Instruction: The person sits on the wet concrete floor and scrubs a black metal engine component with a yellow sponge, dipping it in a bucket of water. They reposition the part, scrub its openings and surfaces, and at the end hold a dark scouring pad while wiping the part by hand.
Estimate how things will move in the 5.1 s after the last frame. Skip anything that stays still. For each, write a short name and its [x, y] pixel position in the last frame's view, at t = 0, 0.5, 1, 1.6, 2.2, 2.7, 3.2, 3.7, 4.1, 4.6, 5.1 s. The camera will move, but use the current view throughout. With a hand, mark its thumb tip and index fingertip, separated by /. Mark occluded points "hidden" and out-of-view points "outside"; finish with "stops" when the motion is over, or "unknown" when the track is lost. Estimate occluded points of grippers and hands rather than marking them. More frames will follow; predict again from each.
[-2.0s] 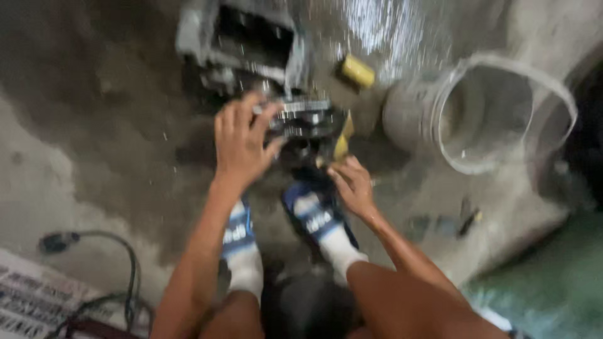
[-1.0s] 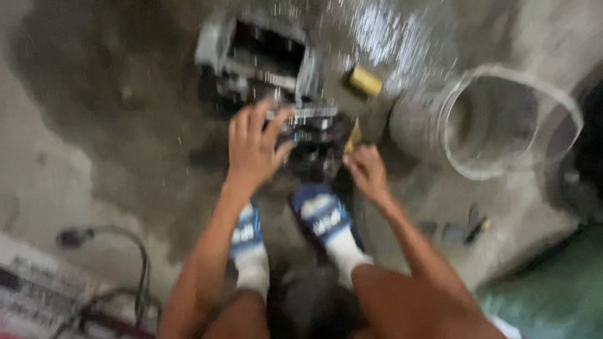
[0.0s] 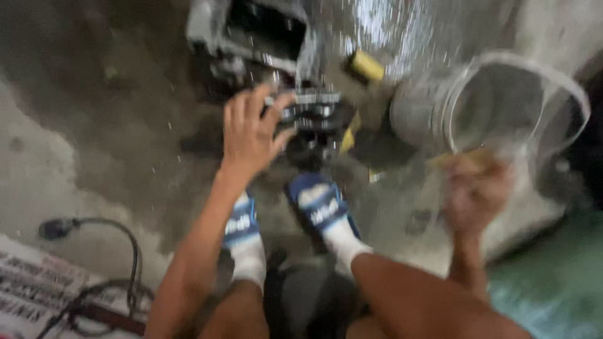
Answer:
small yellow and dark scouring pad: [462, 160] [461, 125] [346, 141] [343, 147] [334, 148] [336, 152] [333, 145] [340, 144] [347, 142] [344, 140] [339, 138]
right hand: [461, 161]/[454, 159] [461, 125]/[458, 119] [339, 153]/[335, 142] [345, 155]/[344, 149] [333, 168]/[327, 159] [340, 160]/[334, 150] [345, 159]/[336, 148] [345, 156]/[340, 150] [350, 155]/[347, 149] [340, 150]/[341, 149] [333, 150]/[331, 145]

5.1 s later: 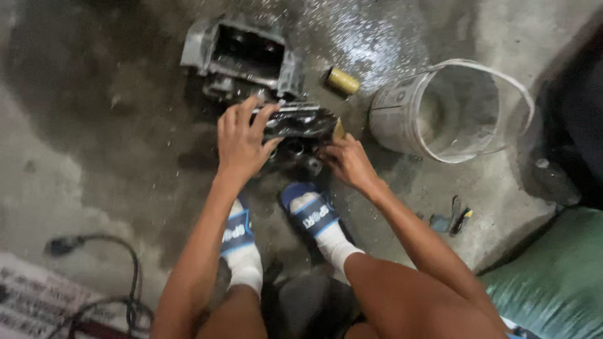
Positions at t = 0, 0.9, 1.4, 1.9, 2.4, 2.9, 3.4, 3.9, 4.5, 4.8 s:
small yellow and dark scouring pad: [325, 150] [319, 169] [321, 161] [323, 161] [326, 161] [453, 158] [445, 122] [332, 159] [407, 128] [373, 134]
left hand: [277, 141]/[273, 107] [279, 141]/[275, 106] [280, 140]/[276, 107] [280, 139]/[273, 104] [282, 140]/[275, 105] [282, 140]/[276, 104] [283, 149]/[280, 137] [288, 157]/[292, 147] [394, 129]/[405, 122] [394, 146]/[403, 130]
right hand: [320, 161]/[319, 157] [321, 178]/[314, 172] [318, 169]/[312, 162] [319, 171]/[309, 163] [322, 172]/[314, 163] [456, 154]/[451, 153] [447, 115]/[444, 119] [338, 159]/[332, 154] [443, 168]/[447, 161] [459, 183]/[463, 179]

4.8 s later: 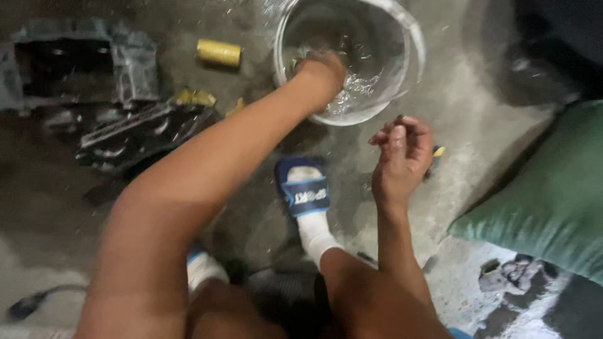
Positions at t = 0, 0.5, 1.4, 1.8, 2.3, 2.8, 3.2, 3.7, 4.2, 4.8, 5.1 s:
black metal brake caliper: [146, 139] [146, 139] [148, 153] [157, 147] [152, 149] [160, 147] [160, 147] [178, 142] [185, 143] [191, 135] [192, 136]
small yellow and dark scouring pad: [263, 108] [200, 144] [205, 162] [206, 168] [204, 187] [201, 208] [246, 197] [236, 154] [240, 163] [242, 158] [240, 155]
left hand: [331, 99]/[338, 74] [199, 157]/[191, 145] [225, 183]/[223, 168] [235, 177]/[233, 166] [238, 179]/[236, 173] [223, 220]/[227, 199] [234, 211]/[235, 201] [201, 192]/[193, 182] [202, 187]/[198, 181] [214, 176]/[202, 173] [215, 176]/[204, 174]
right hand: [398, 130]/[402, 122] [288, 154]/[286, 147] [167, 102]/[169, 79] [171, 103]/[177, 98] [165, 104]/[171, 99] [237, 110]/[235, 103] [260, 193]/[256, 183] [240, 164]/[237, 151] [249, 170]/[241, 159] [253, 168]/[238, 155] [253, 165]/[237, 156]

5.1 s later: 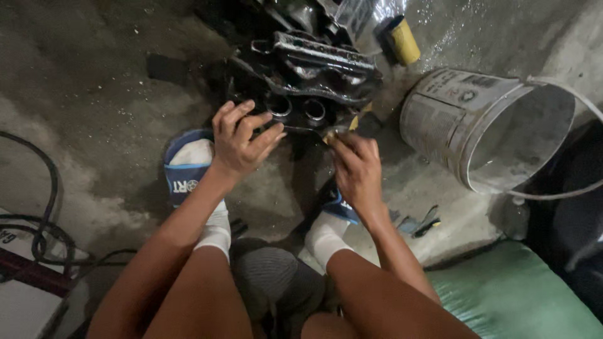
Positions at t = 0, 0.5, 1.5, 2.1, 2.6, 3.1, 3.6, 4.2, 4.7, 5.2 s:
black metal brake caliper: [303, 89] [303, 81] [304, 84] [302, 84] [302, 80] [299, 80] [293, 81] [300, 82] stops
small yellow and dark scouring pad: [330, 137] [335, 128] [333, 136] [337, 137] [331, 131] [324, 126] [327, 137] [312, 182] [452, 131] [325, 151]
left hand: [279, 133]/[278, 127] [281, 131]/[279, 125] [280, 131]/[279, 125] [280, 129]/[278, 123] [277, 129]/[276, 124] [273, 130]/[271, 123] [267, 128]/[265, 121] [314, 193]/[319, 172] [291, 161]/[293, 156] [313, 160]/[313, 154]
right hand: [332, 154]/[329, 138] [338, 151]/[330, 139] [337, 150]/[329, 135] [343, 155]/[332, 139] [341, 152]/[328, 136] [337, 154]/[324, 133] [331, 154]/[320, 134] [323, 187]/[321, 181] [444, 130]/[446, 122] [355, 168]/[345, 151]

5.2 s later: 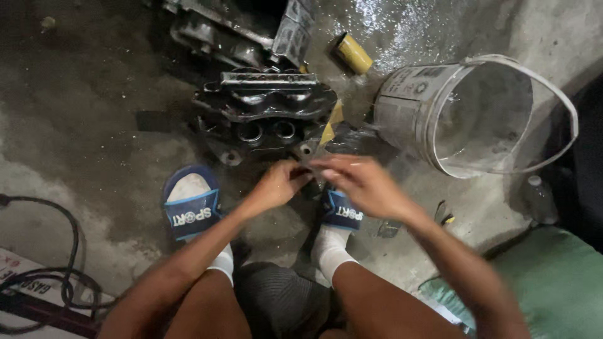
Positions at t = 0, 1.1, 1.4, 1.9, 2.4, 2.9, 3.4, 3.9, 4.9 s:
small yellow and dark scouring pad: [312, 167] [333, 147] [318, 154] [306, 148] [317, 147] [325, 138] [312, 145] stops
left hand: [306, 178]/[306, 172] [321, 146]/[331, 139] [264, 151]/[269, 139] [265, 152]/[268, 141] [264, 148]/[267, 140] [265, 146]/[267, 138] [260, 146]/[263, 137] stops
right hand: [335, 176]/[324, 162] [336, 153]/[341, 137] [326, 157]/[324, 146] [308, 154]/[309, 145] [315, 153]/[313, 145] [314, 148]/[313, 141] [309, 151]/[309, 144] [310, 149]/[311, 141] [312, 162]/[308, 151]

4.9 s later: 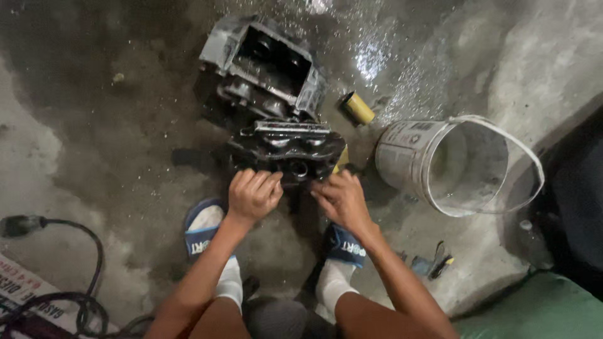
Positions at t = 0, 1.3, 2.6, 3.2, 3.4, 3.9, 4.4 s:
small yellow and dark scouring pad: [318, 186] [316, 186] [333, 178] [318, 183] [313, 185] [319, 206] [217, 188]
left hand: [277, 181]/[279, 174] [276, 182]/[278, 175] [277, 181]/[278, 177] [276, 181]/[278, 177] [276, 182]/[278, 177] [299, 215]/[300, 201] [218, 203]/[223, 192]
right hand: [321, 200]/[318, 190] [314, 203]/[307, 187] [328, 187]/[323, 178] [326, 197]/[314, 187] [316, 198]/[308, 189] [332, 219]/[329, 211] [331, 209]/[334, 201]

